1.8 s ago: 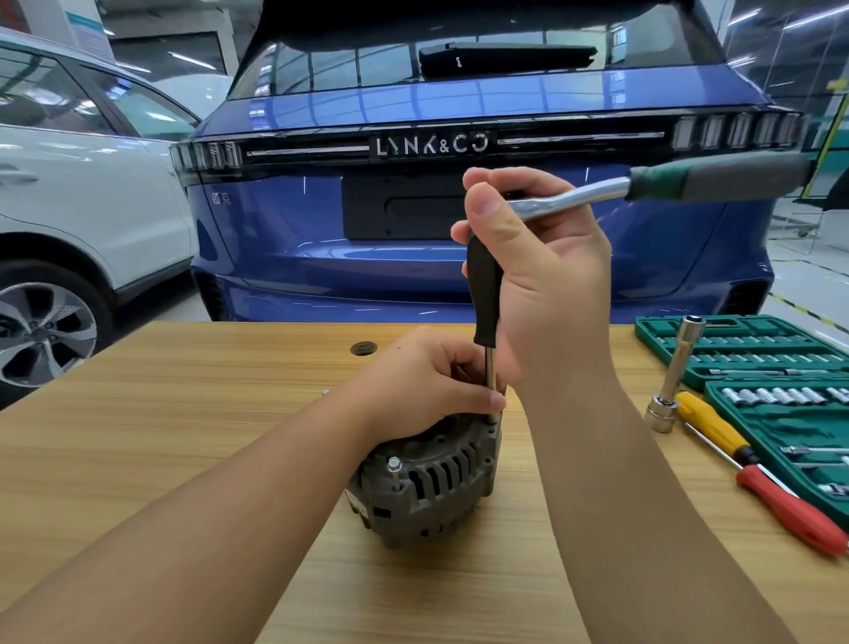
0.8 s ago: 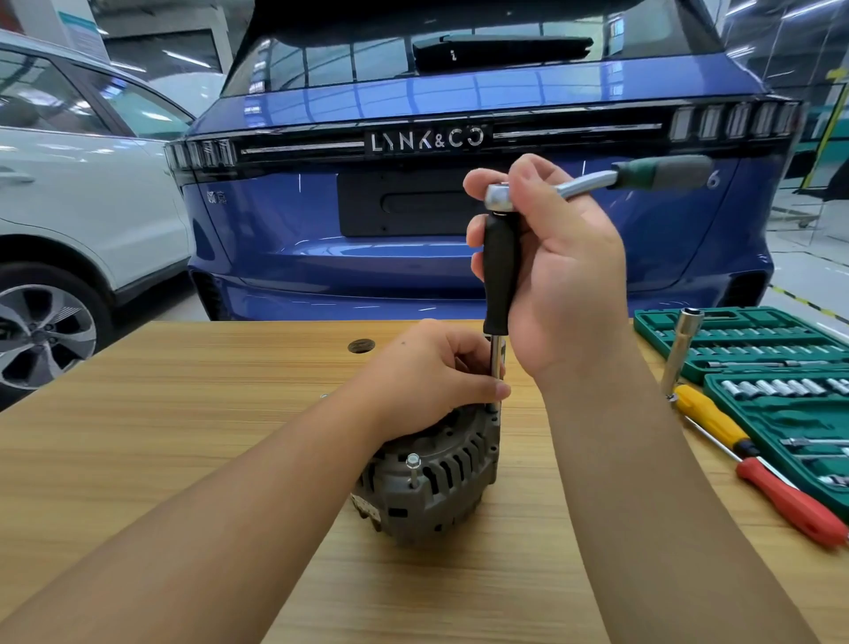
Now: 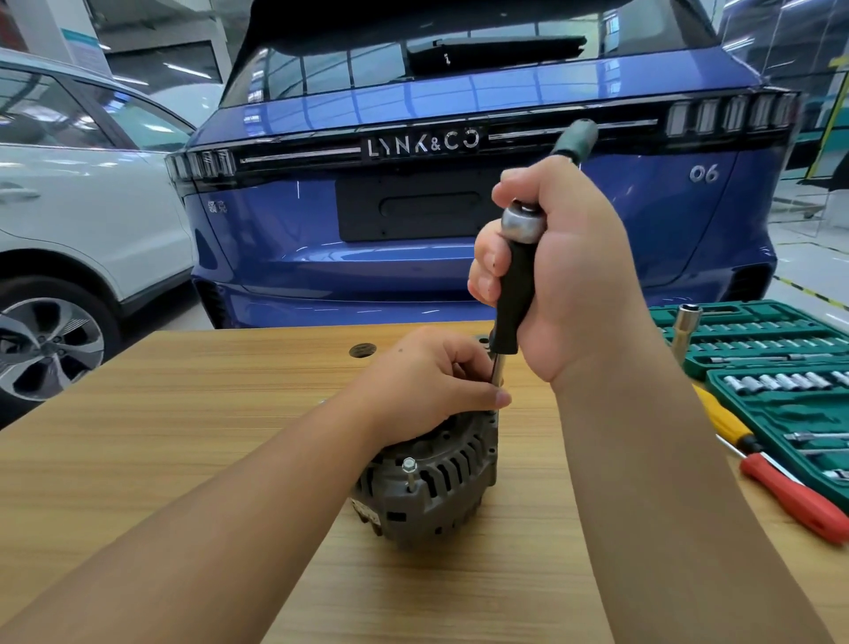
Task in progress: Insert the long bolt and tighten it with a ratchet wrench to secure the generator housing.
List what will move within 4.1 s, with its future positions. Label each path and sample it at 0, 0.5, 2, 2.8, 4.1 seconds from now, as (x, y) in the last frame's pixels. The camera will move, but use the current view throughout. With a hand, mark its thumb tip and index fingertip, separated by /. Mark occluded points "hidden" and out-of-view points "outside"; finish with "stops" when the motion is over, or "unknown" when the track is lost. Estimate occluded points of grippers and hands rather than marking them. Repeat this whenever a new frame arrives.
green-handled ratchet wrench with black extension: (523, 223) (516, 216) (513, 217) (554, 197) (520, 210)
left hand: (516, 390)/(510, 374) (511, 387)/(509, 378) (508, 383)/(513, 379) (517, 381)/(502, 376) (519, 362)/(496, 391)
right hand: (495, 188)/(520, 221) (523, 194)/(517, 207) (462, 233)/(463, 194) (505, 211)/(507, 180) (452, 228)/(466, 182)

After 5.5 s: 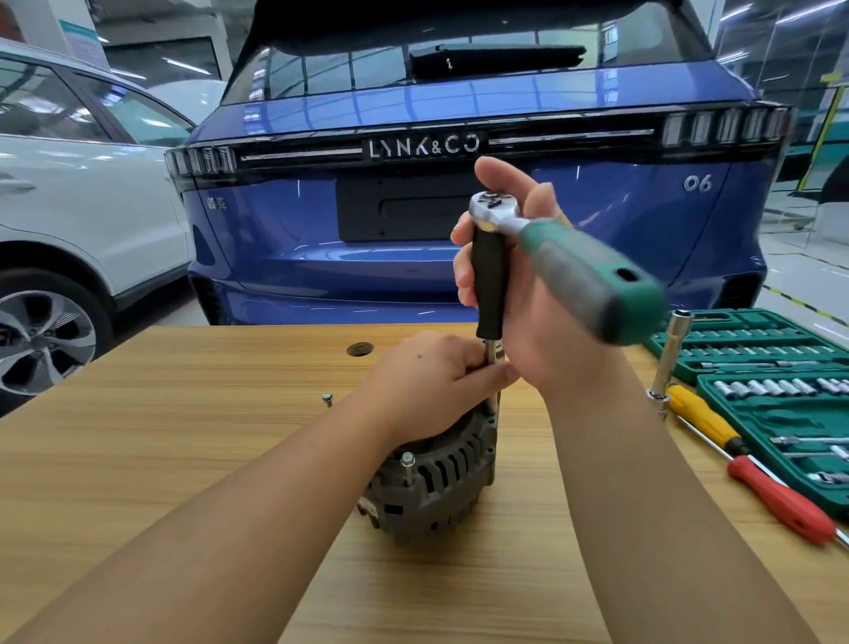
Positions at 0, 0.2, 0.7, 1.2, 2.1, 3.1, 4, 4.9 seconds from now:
green-handled ratchet wrench with black extension: (504, 219) (478, 212) (493, 220) (476, 220) (513, 212) (475, 221) (507, 214) (510, 210)
right hand: (509, 180)/(467, 171) (473, 199)/(476, 198) (454, 236)/(461, 167) (482, 198)/(461, 207) (501, 214)/(473, 162) (494, 228)/(459, 165) (447, 235)/(458, 174) (480, 238)/(477, 208)

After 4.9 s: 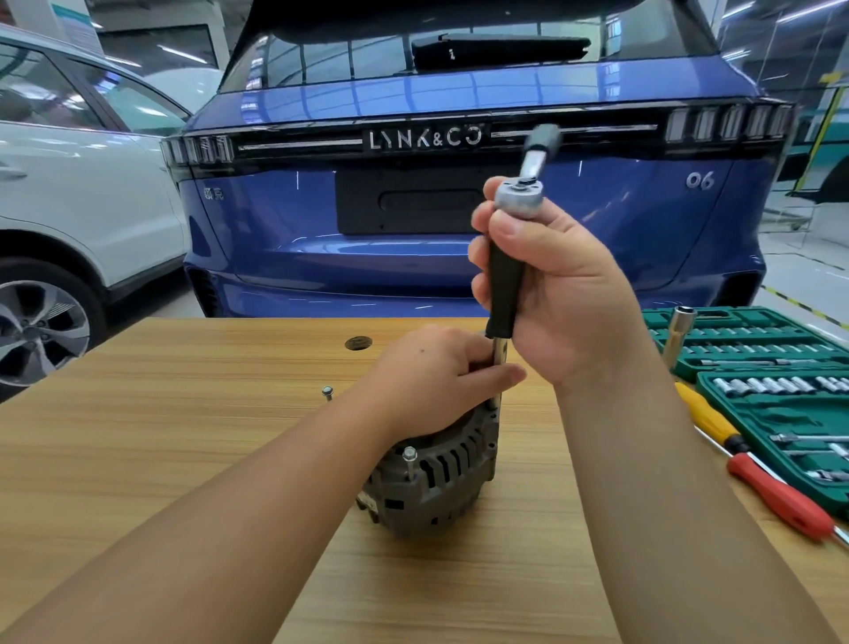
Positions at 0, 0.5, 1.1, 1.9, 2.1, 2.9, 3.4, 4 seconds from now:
green-handled ratchet wrench with black extension: (519, 199) (509, 202) (528, 196) (483, 211) (555, 199) (508, 198) (515, 208) (507, 205)
left hand: (522, 361)/(492, 390) (511, 358)/(472, 393) (519, 362)/(493, 387) (518, 361)/(496, 387) (524, 365)/(498, 390) (520, 361)/(495, 393) (522, 363)/(503, 386) (523, 367)/(495, 396)
right hand: (487, 228)/(485, 196) (530, 199)/(457, 170) (483, 218)/(489, 193) (491, 174)/(478, 187) (487, 195)/(493, 202) (464, 183)/(474, 190) (458, 227)/(481, 157) (456, 195)/(469, 199)

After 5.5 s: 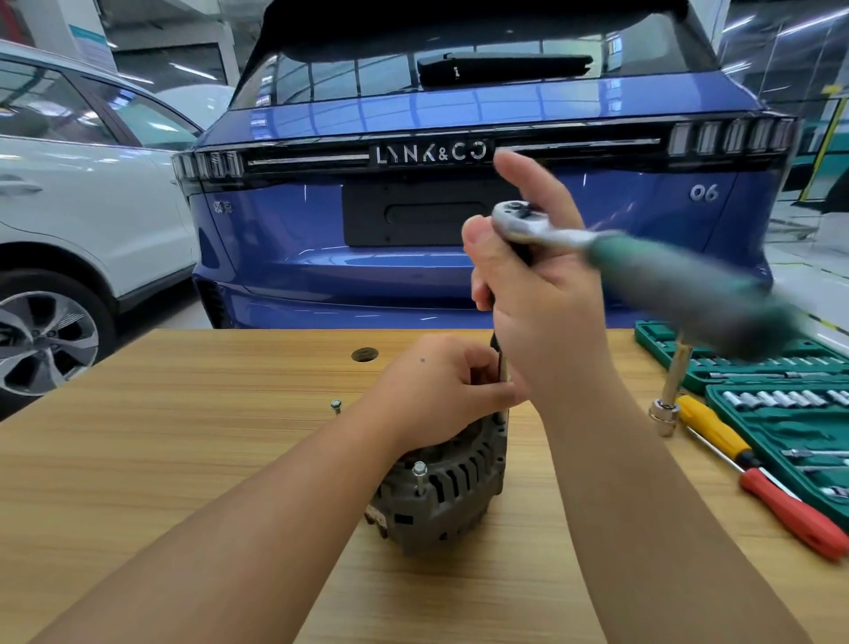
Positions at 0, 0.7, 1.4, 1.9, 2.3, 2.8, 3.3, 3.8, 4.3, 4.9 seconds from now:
green-handled ratchet wrench with black extension: (531, 227) (527, 220) (501, 236) (577, 219) (493, 230) (511, 224) (508, 236) (535, 219) (511, 228) (545, 218)
left hand: (526, 388)/(514, 392) (526, 388)/(509, 399) (522, 386)/(506, 386) (531, 388)/(513, 402) (517, 389)/(509, 397) (526, 386)/(498, 409) (506, 393)/(497, 419) (534, 357)/(517, 392) (522, 381)/(528, 386) (528, 384)/(521, 394)
right hand: (467, 226)/(488, 159) (475, 212)/(480, 220) (488, 242)/(464, 179) (503, 208)/(514, 215) (465, 244)/(472, 175) (462, 219)/(475, 224) (450, 241)/(469, 173) (491, 205)/(508, 195) (461, 236)/(480, 169) (483, 209)/(490, 231)

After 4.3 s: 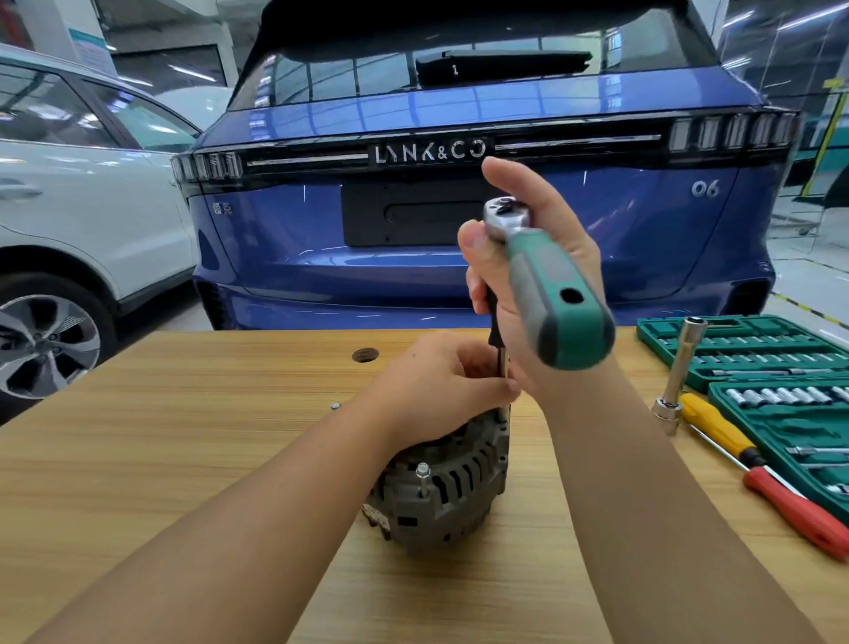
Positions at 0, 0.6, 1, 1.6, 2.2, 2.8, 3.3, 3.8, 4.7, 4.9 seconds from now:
green-handled ratchet wrench with black extension: (511, 226) (545, 215) (489, 228) (558, 215) (502, 228) (521, 225) (480, 231) (516, 231) (538, 213) (499, 230)
left hand: (524, 380)/(530, 385) (530, 383)/(523, 393) (526, 389)/(522, 383) (529, 386)/(519, 392) (530, 392)/(515, 393) (524, 389)/(521, 393) (522, 392)/(518, 389) (518, 394)/(531, 390) (523, 390)/(514, 394) (516, 392)/(520, 388)
right hand: (460, 234)/(479, 166) (482, 207)/(489, 229) (462, 248)/(468, 178) (493, 211)/(499, 229) (523, 220)/(471, 183) (458, 235)/(482, 160) (487, 212)/(472, 187) (460, 224)/(482, 162) (471, 229)/(486, 198) (449, 243)/(469, 169)

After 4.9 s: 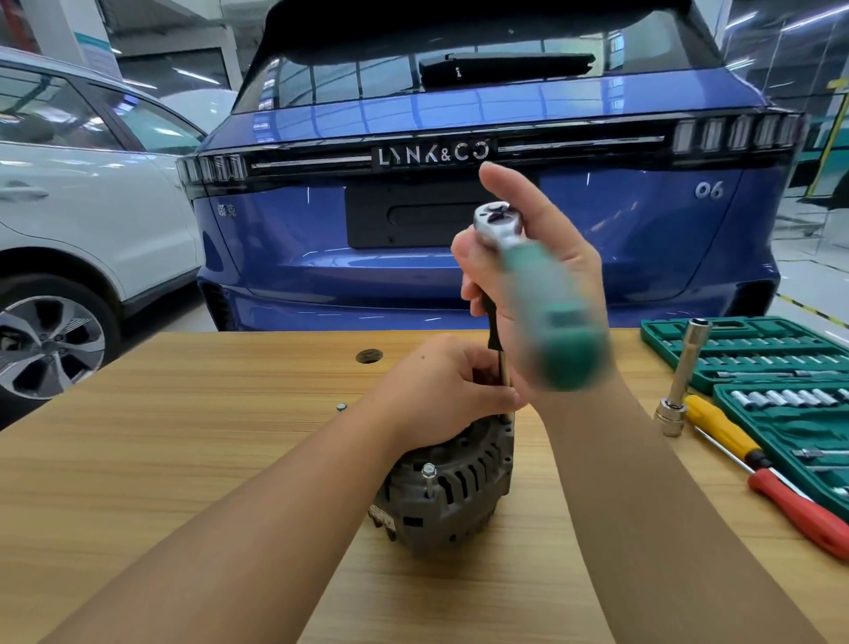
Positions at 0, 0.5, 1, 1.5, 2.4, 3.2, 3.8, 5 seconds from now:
green-handled ratchet wrench with black extension: (504, 232) (473, 232) (508, 232) (478, 235) (493, 236) (496, 236) (486, 229) (548, 221)
right hand: (454, 245)/(475, 172) (464, 215)/(470, 195) (452, 240)/(476, 164) (483, 217)/(472, 191) (500, 204)/(456, 189) (463, 253)/(461, 185) (477, 215)/(481, 208) (481, 222)/(493, 236)

